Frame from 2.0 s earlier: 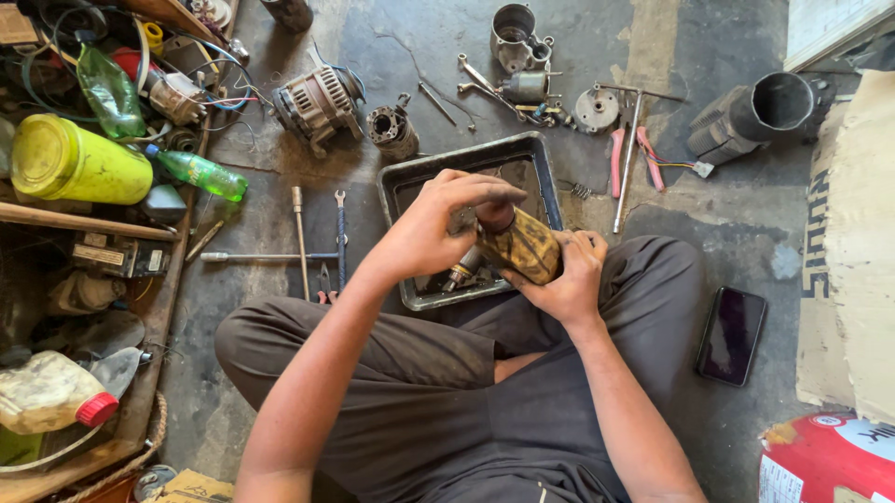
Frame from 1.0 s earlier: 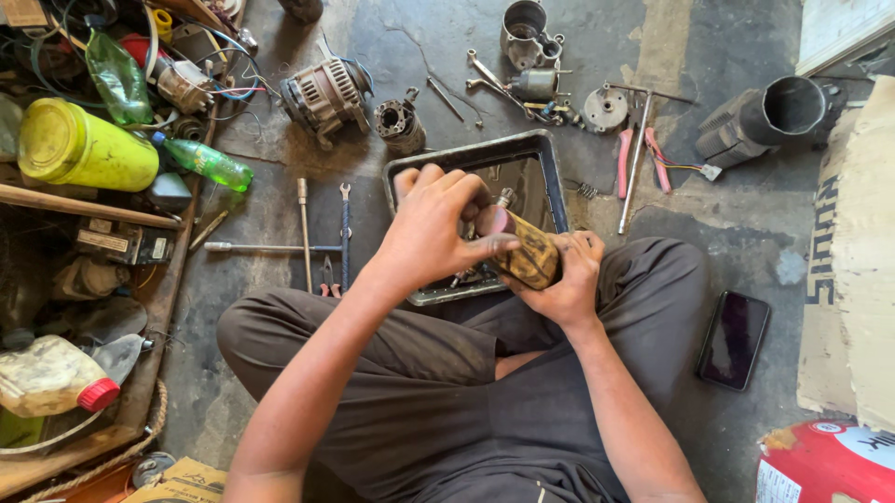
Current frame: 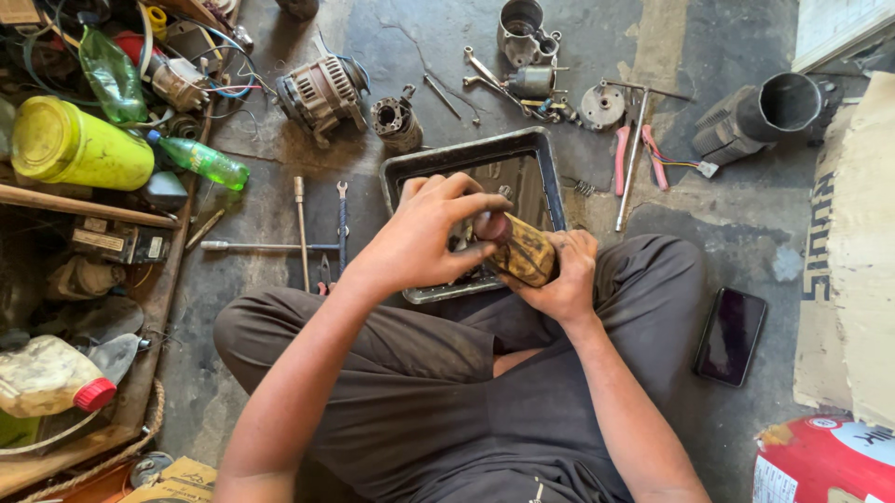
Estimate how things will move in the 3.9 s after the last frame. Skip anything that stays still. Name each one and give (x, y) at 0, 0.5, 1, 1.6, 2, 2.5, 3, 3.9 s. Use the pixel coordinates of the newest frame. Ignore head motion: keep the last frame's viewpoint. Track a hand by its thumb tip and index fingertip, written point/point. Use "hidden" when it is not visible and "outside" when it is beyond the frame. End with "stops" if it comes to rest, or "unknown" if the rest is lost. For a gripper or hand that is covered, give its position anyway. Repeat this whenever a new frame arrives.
grimy yellow oil bottle: (522, 250) (525, 253) (528, 255) (529, 254) (527, 262) (523, 262) (246, 221) (161, 313)
dark red bottle cap: (491, 225) (489, 228) (489, 229) (488, 227) hidden hidden hidden (98, 321)
left hand: (495, 256)/(502, 200) (493, 257)/(497, 206) (510, 239)/(483, 222) (521, 245)/(477, 217) (518, 243)/(492, 226) (508, 249)/(490, 227) (155, 177)/(138, 194) (186, 220)/(162, 225)
right hand: (499, 274)/(536, 240) (504, 279)/(533, 243) (503, 275)/(535, 244) (506, 273)/(538, 242) (502, 279)/(527, 249) (490, 288)/(518, 246) (561, 228)/(577, 206) (555, 227)/(561, 216)

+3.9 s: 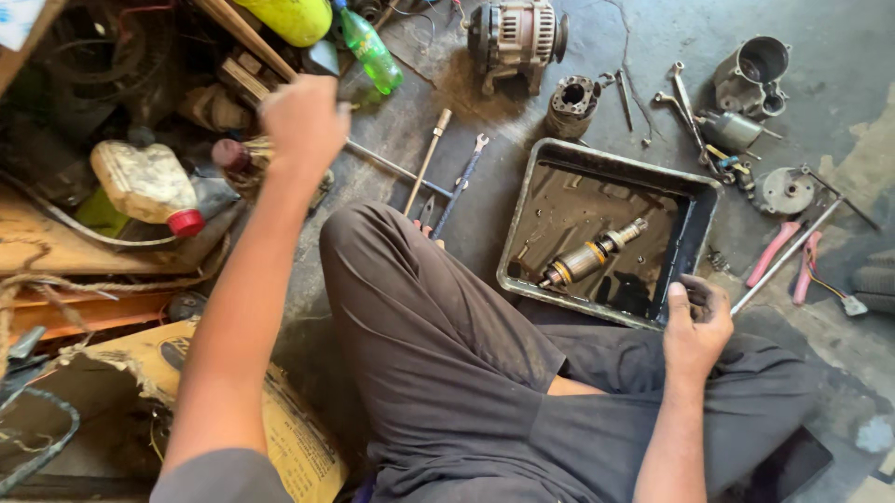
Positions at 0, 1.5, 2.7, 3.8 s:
small cleaning toothbrush: hidden (709, 290) (621, 292) (625, 294)
left hand: (342, 103)/(319, 97) (594, 291)/(593, 254) (572, 274)/(587, 232) (554, 248)/(557, 239)
right hand: (676, 285)/(687, 278) (711, 317)/(713, 299) (629, 302)/(635, 295) (629, 298)/(636, 292)

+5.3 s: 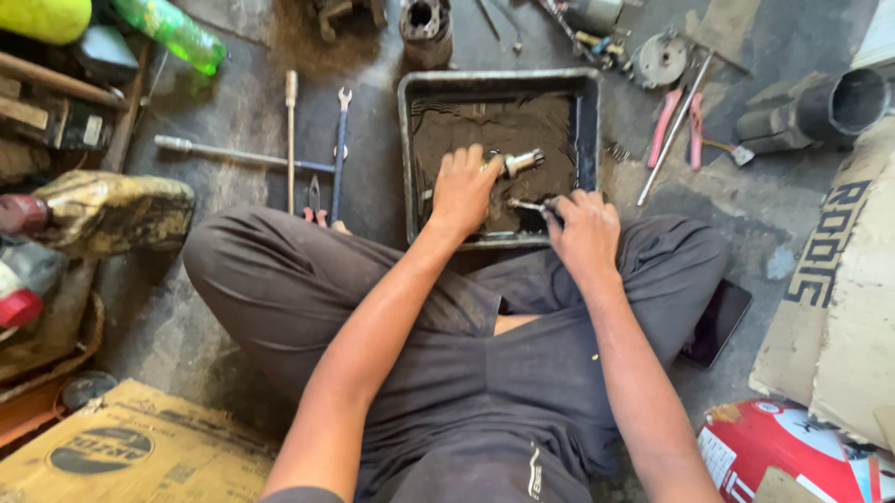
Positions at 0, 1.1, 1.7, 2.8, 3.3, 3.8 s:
small cleaning toothbrush: (537, 208) (516, 185) (531, 176) (552, 179) (535, 201) (537, 192)
left hand: (485, 180)/(498, 155) (502, 189)/(486, 173) (500, 193)/(484, 166) (506, 185)/(493, 152) (505, 182)/(491, 160) (510, 192)/(498, 170)
right hand: (545, 213)/(552, 205) (535, 196)/(535, 186) (534, 191)/(533, 179) (555, 196)/(559, 184) (546, 206)/(549, 196) (546, 194)/(548, 186)

